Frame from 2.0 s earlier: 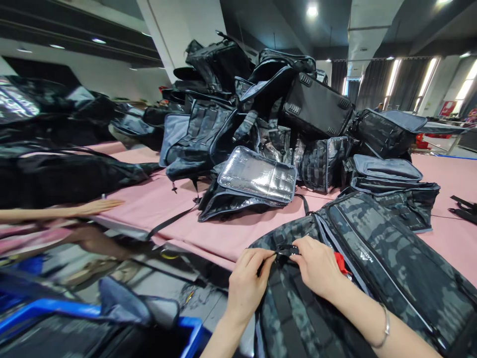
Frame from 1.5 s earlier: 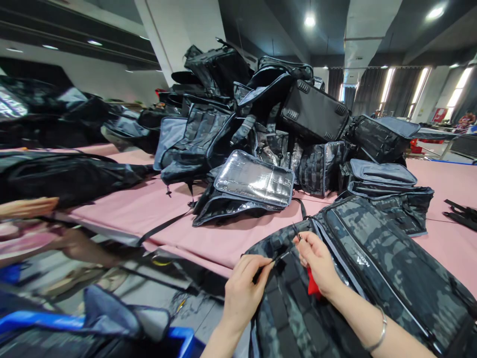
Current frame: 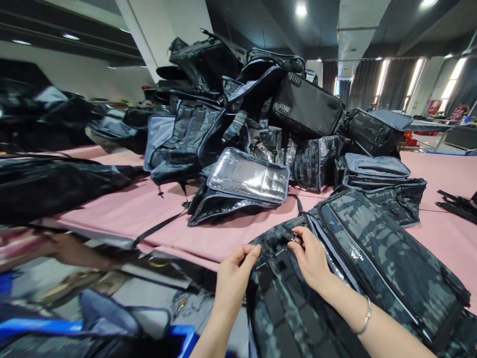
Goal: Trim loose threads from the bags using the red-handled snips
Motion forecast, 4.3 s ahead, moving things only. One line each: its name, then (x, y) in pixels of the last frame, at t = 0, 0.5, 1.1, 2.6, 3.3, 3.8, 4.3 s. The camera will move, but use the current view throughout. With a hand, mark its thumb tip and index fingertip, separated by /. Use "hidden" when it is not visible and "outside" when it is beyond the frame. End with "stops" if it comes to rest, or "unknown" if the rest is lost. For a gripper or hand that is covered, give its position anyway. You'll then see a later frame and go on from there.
red-handled snips: (297, 240) (286, 253) (296, 251) (305, 253) (307, 247) (320, 254) (340, 265)
camouflage backpack: (343, 278) (343, 280) (344, 280) (326, 285) (335, 274) (332, 280) (329, 286)
left hand: (260, 248)/(256, 258) (261, 250)/(258, 258) (263, 255)/(261, 261) (219, 252)/(217, 253) (265, 242)/(261, 246) (275, 234)/(267, 217) outside
right hand: (290, 245)/(290, 235) (286, 253)/(281, 249) (282, 257)/(283, 243) (291, 246)/(291, 257) (296, 239)/(294, 251) unknown

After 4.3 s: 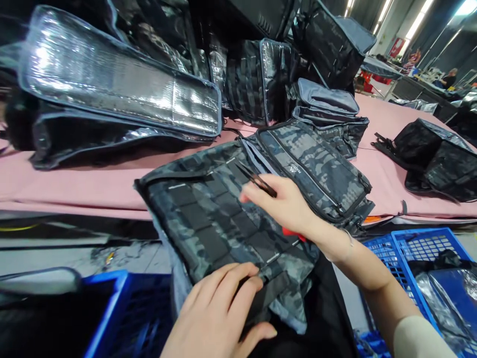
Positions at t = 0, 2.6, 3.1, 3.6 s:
red-handled snips: (263, 185) (287, 339) (303, 354) (323, 284)
camouflage backpack: (257, 209) (271, 229) (268, 227) (269, 216)
left hand: (272, 321)/(261, 286) outside unknown
right hand: (240, 190)/(241, 205) outside/(275, 343) outside (323, 288)/(314, 276)

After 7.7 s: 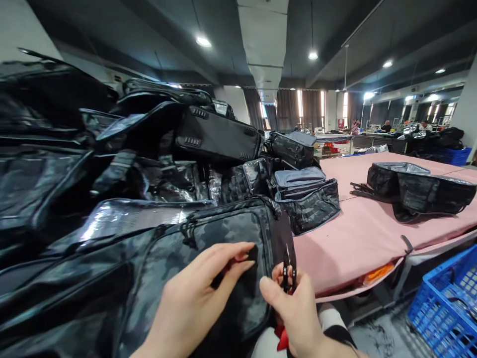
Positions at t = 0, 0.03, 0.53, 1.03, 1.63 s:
red-handled snips: (289, 278) (289, 279) (294, 273) (293, 254) (300, 236)
camouflage backpack: (160, 283) (160, 284) (163, 282) (144, 299) (175, 275)
left hand: (250, 266)/(253, 253) (250, 266)/(253, 253) (253, 254)/(248, 269) outside outside
right hand: (265, 282)/(275, 279) (264, 284)/(274, 281) (272, 281)/(281, 279) (276, 252)/(286, 255) (283, 231)/(298, 233)

